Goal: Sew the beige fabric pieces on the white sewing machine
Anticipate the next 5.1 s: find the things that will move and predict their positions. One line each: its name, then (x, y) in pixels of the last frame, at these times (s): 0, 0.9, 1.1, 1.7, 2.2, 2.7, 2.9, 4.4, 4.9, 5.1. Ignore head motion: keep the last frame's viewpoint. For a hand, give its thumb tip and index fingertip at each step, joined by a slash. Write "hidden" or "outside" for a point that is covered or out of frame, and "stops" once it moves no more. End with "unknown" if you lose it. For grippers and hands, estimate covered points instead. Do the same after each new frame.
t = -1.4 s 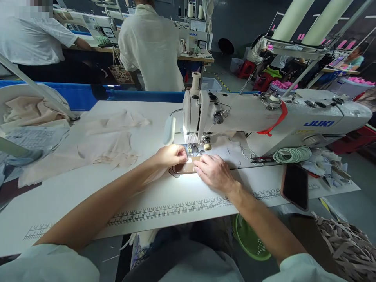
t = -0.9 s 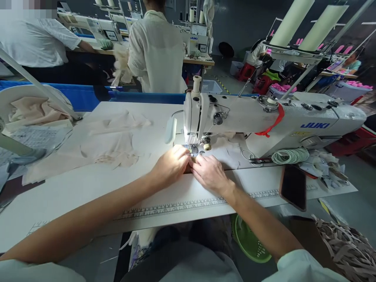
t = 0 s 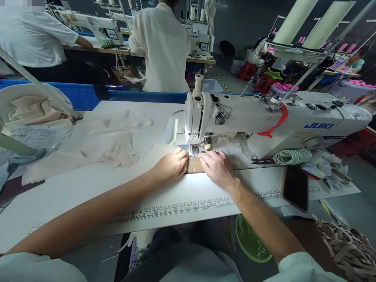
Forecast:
sheer beige fabric piece: (156, 157) (157, 151) (156, 152) (152, 180) (156, 189) (146, 187) (123, 185) (124, 190) (138, 189) (146, 191)
sheer beige fabric panel: hidden hidden hidden hidden hidden hidden hidden (108, 179) (124, 174) (112, 176)
small white fabric piece: (195, 155) (200, 153) (200, 152) (179, 163) (170, 165) (180, 173) (183, 173) (183, 168) (182, 166) (188, 163)
left hand: (186, 161)/(189, 161) (187, 160)/(188, 162) (186, 158)/(190, 159) (172, 156)/(166, 165) (171, 162)/(167, 167) (140, 172)/(135, 184) (122, 172)/(115, 181) (136, 156)/(133, 161) (167, 156)/(163, 159) (187, 162)/(182, 164)
right hand: (201, 157)/(200, 159) (202, 147)/(205, 156) (203, 146)/(207, 156) (182, 169)/(188, 170) (169, 173)/(172, 175) (179, 167)/(182, 170) (189, 164)/(190, 169) (201, 164)/(194, 164) (188, 172)/(190, 172) (189, 171)/(191, 173)

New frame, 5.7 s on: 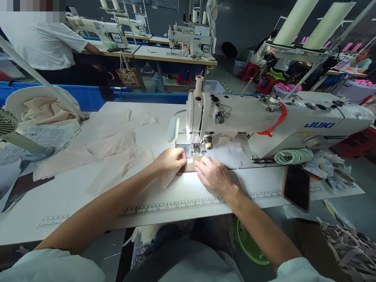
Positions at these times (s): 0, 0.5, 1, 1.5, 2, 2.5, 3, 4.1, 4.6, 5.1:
sheer beige fabric panel: (120, 170) (120, 169) (120, 168) (119, 170) (120, 168) (120, 169) (118, 168) (63, 217) hidden hidden
small white fabric piece: (190, 161) (189, 161) (190, 162) (191, 162) (196, 154) (200, 153) (199, 153) outside hidden hidden
left hand: (185, 160)/(182, 162) (186, 161)/(183, 162) (184, 158)/(183, 160) (187, 172)/(192, 168) (189, 161)/(190, 161) stops
right hand: (197, 167)/(196, 169) (197, 166)/(193, 163) (197, 168)/(192, 165) (198, 167)/(193, 165) (207, 158)/(198, 153) (204, 149)/(203, 153) (203, 147)/(203, 155) (167, 281)/outside (190, 211)/(192, 219) (230, 164)/(228, 165)

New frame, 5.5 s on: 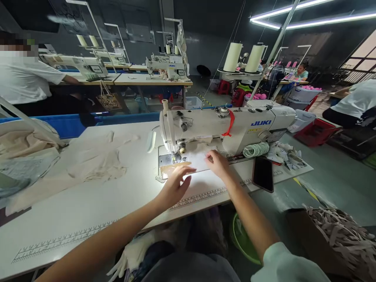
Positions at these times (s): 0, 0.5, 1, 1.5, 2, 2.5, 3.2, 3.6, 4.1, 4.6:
small white fabric piece: (200, 161) (200, 161) (201, 161) (199, 162) (173, 170) (174, 170) (173, 170) (172, 170) (178, 162) (180, 160)
sheer beige fabric piece: hidden hidden hidden (109, 169) (137, 181) (145, 185) (141, 191) (118, 198) (125, 187) (133, 188)
left hand: (189, 176)/(197, 170) (189, 161)/(187, 166) (140, 165)/(142, 166) (130, 160)/(123, 163) (166, 167)/(160, 172) (169, 169)/(167, 173) (168, 167)/(168, 171) (169, 180)/(175, 176) (171, 169)/(175, 167) (171, 169)/(174, 169)
right hand: (206, 159)/(205, 158) (208, 159)/(205, 161) (208, 157)/(208, 159) (204, 160)/(202, 162) (172, 179)/(175, 177) (174, 179)/(174, 176) (174, 177)/(176, 176) (174, 177)/(175, 176) (184, 165)/(183, 165) (184, 155)/(186, 162)

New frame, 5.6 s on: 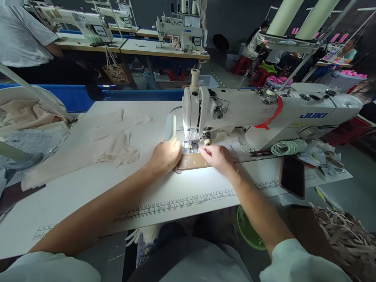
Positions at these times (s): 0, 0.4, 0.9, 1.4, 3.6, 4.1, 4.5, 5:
small white fabric piece: (193, 151) (181, 159) (179, 167) (183, 164) stops
sheer beige fabric piece: (162, 179) (153, 186) (115, 204) (105, 191) (110, 193) (114, 205) (113, 192) (110, 206)
sheer beige fabric panel: hidden hidden (75, 148) (71, 151) hidden hidden hidden (121, 181)
left hand: (178, 149)/(178, 152) (177, 159)/(170, 169) (130, 175)/(128, 178) (115, 137)/(123, 140) unknown
right hand: (200, 150)/(202, 156) (176, 165)/(184, 162) (186, 159)/(186, 164) (196, 156)/(193, 158) (198, 155)/(193, 156) (196, 162)/(186, 166) (196, 163)/(188, 168) (193, 170)/(188, 170)

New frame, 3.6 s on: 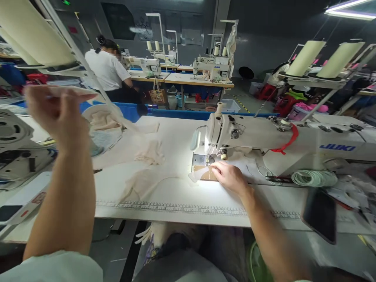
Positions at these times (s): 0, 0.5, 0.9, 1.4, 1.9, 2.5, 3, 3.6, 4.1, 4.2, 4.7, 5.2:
small white fabric piece: (199, 174) (197, 174) (198, 174) (198, 172) (205, 169) (207, 169) (207, 168) (207, 169) (211, 164) (211, 164) stops
sheer beige fabric piece: (141, 185) (143, 195) (144, 184) (140, 195) (162, 195) hidden hidden hidden hidden hidden hidden hidden
right hand: (215, 168)/(210, 168) (212, 175)/(202, 176) (212, 175)/(204, 178) (208, 181)/(204, 180) (207, 184)/(202, 177) (216, 174)/(213, 175) (214, 177)/(207, 173) (213, 177)/(207, 175) (222, 169)/(215, 163) (222, 169)/(215, 164) (219, 160)/(218, 167) (220, 158)/(220, 168)

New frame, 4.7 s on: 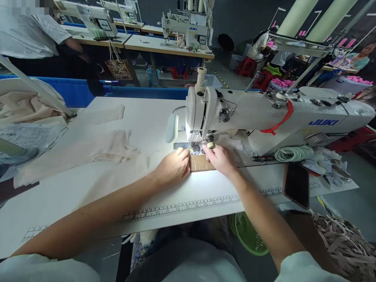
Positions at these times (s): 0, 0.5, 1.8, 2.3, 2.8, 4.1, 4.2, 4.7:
small white fabric piece: (198, 151) (198, 151) (181, 249) hidden hidden hidden hidden hidden
sheer beige fabric panel: (120, 176) (120, 176) outside hidden hidden hidden hidden hidden
left hand: (187, 163)/(188, 162) (186, 159)/(186, 161) (95, 268)/(82, 279) unknown
right hand: (204, 146)/(203, 154) (205, 145)/(205, 155) (188, 230)/(190, 232) (193, 228)/(193, 224) (234, 153)/(232, 151) (230, 155)/(227, 156) (229, 155)/(227, 156) (231, 153)/(228, 152)

